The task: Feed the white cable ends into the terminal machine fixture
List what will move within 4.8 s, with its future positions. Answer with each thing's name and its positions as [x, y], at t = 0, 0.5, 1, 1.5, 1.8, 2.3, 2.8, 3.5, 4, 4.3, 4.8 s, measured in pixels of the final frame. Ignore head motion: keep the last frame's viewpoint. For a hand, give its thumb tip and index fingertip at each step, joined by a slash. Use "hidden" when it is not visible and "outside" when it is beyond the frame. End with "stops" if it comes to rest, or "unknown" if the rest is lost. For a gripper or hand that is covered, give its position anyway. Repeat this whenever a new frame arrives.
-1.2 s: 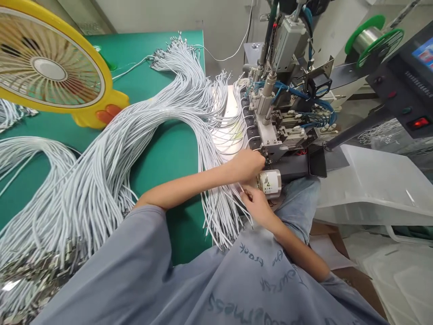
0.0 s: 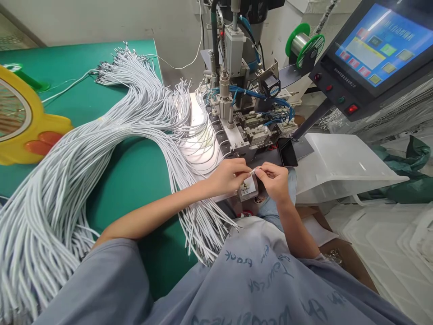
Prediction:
white cable: [254, 171] [251, 168] [244, 161] [244, 163] [244, 163] [241, 165] [234, 162] [241, 165] [226, 155] stops
white cable: hidden hidden hidden hidden hidden hidden hidden [221, 196] [254, 175] [254, 172] [252, 169]
left hand: [251, 173]/[254, 177] [242, 171]/[246, 175] [237, 165]/[236, 168] [232, 167]/[241, 165] [233, 168]/[241, 165] [227, 169]/[228, 174] [222, 165]/[224, 168] [235, 170]/[233, 173] [253, 177]/[257, 165] [249, 170]/[253, 175] [246, 171]/[247, 173]
right hand: [255, 169]/[253, 175] [253, 167]/[255, 178] [251, 160]/[248, 161] [246, 160]/[247, 164] [245, 160]/[246, 164] [243, 159]/[249, 165] [255, 164]/[253, 170] [214, 198]/[211, 200] [254, 176]/[256, 174] [256, 170]/[255, 171] [255, 169]/[253, 172]

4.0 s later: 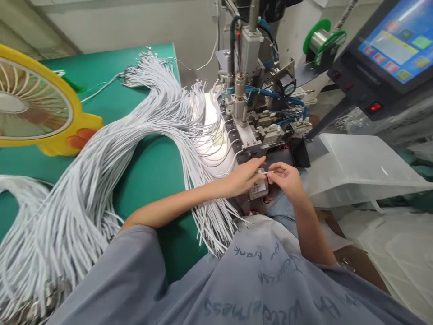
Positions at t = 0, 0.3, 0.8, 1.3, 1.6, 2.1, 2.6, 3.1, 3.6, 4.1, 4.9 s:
white cable: [267, 173] [267, 170] [266, 167] [267, 167] [266, 166] [264, 167] [255, 161] [257, 160] [254, 161] [243, 157] [235, 141]
left hand: [265, 175]/[269, 164] [262, 168]/[265, 174] [258, 169]/[259, 171] [262, 170]/[262, 174] [262, 170]/[259, 174] [261, 170]/[259, 176] [247, 165]/[247, 169] [247, 164]/[253, 163] [244, 165]/[248, 166] [235, 160]/[236, 162] [264, 171]/[266, 167]
right hand: [266, 174]/[268, 172] [269, 168]/[268, 170] [268, 167]/[265, 171] [267, 168]/[265, 173] [268, 165]/[265, 173] [266, 163]/[266, 173] [259, 159]/[257, 163] [257, 160]/[258, 163] [256, 157]/[258, 163] [255, 181]/[254, 186] [258, 177]/[257, 171]

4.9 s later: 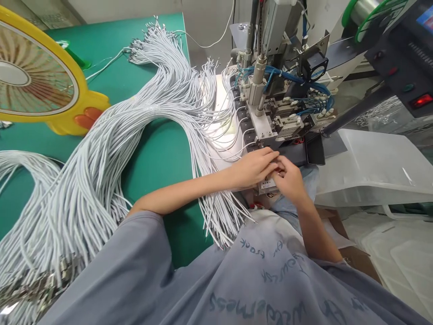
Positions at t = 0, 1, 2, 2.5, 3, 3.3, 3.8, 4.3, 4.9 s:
white cable: [277, 166] [273, 154] [270, 153] [270, 155] [265, 152] [266, 152] [266, 151] [263, 153] [252, 149]
left hand: [276, 166]/[278, 161] [267, 156]/[271, 159] [263, 154]/[260, 161] [266, 157]/[264, 161] [251, 156]/[255, 159] [254, 157]/[262, 156] [257, 156]/[262, 155] [251, 157]/[250, 161] [241, 150]/[242, 152]
right hand: [268, 171]/[267, 165] [276, 153]/[273, 158] [272, 151]/[269, 157] [273, 151]/[269, 157] [271, 151]/[269, 153] [268, 151]/[268, 154] [268, 151]/[268, 154] [265, 149]/[270, 156] [238, 197]/[236, 194]

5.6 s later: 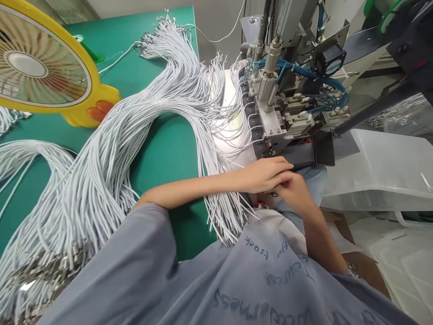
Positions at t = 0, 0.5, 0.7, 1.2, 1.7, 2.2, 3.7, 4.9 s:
white cable: [283, 178] [289, 149] [288, 150] [286, 150] [282, 149] [276, 147] [264, 146] [258, 138]
left hand: [292, 174]/[295, 170] [277, 152]/[279, 157] [277, 153]/[283, 157] [274, 153]/[280, 157] [270, 153]/[272, 158] [262, 151]/[264, 155] [251, 150]/[253, 154] [287, 163]/[294, 167]
right hand: [270, 178]/[267, 179] [291, 149]/[285, 149] [284, 151]/[283, 152] [284, 151]/[280, 156] [283, 149]/[278, 157] [279, 147]/[276, 149] [287, 151]/[284, 159] [293, 162]/[293, 162]

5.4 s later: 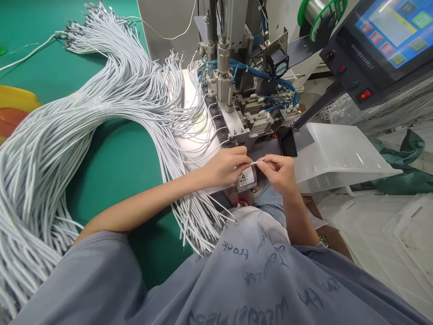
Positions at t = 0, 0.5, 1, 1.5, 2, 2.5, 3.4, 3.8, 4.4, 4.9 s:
white cable: [254, 162] [252, 160] [250, 158] [251, 156] [246, 154] [243, 150] [241, 151] [241, 152] [229, 148] [222, 145]
left hand: [250, 164]/[250, 168] [247, 160]/[247, 166] [242, 156]/[239, 163] [247, 161]/[251, 165] [239, 157]/[240, 160] [231, 155]/[234, 157] [232, 158]/[235, 157] [231, 158]/[233, 158] [216, 151]/[219, 155] [252, 170]/[251, 171]
right hand: [257, 162]/[255, 167] [254, 159]/[254, 166] [253, 157]/[253, 167] [254, 153]/[249, 160] [250, 152]/[249, 162] [249, 149]/[245, 153] [244, 151]/[244, 153] [241, 149]/[245, 155] [233, 187]/[233, 190] [247, 170]/[247, 174]

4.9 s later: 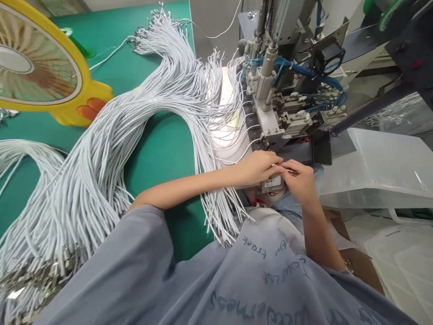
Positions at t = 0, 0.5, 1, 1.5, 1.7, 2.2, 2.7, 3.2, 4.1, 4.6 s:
white cable: [281, 168] [287, 159] [285, 160] [281, 158] [278, 150] [272, 150] [271, 150] [272, 151] [264, 144] [246, 148]
left hand: [283, 169]/[280, 171] [281, 159]/[284, 164] [281, 162]/[281, 167] [277, 159]/[275, 164] [267, 155]/[268, 158] [259, 154]/[267, 153] [260, 155]/[266, 152] [261, 154]/[265, 152] [255, 148]/[251, 154] [288, 180]/[277, 184]
right hand: [276, 169]/[275, 173] [289, 158]/[284, 157] [286, 159]/[282, 163] [286, 155]/[281, 163] [283, 151]/[277, 153] [274, 149]/[272, 152] [273, 149]/[272, 153] [272, 146]/[273, 152] [215, 174]/[217, 178] unknown

